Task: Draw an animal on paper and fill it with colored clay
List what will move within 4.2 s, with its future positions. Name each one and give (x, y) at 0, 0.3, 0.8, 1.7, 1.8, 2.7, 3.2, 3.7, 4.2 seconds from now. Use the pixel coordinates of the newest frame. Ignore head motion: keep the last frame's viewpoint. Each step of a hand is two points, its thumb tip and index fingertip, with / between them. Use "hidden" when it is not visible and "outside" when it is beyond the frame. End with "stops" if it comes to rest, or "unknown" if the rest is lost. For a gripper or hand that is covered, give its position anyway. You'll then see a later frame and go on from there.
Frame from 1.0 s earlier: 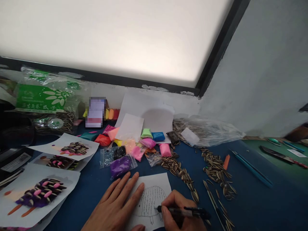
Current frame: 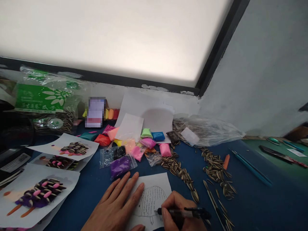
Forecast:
right hand: (160, 208)/(164, 216) (160, 208)/(164, 216) (163, 209)/(167, 217) (167, 200)/(166, 208) (167, 201)/(167, 208) (166, 203)/(165, 212) (167, 204)/(166, 212) (167, 205)/(165, 213) (167, 207)/(166, 213)

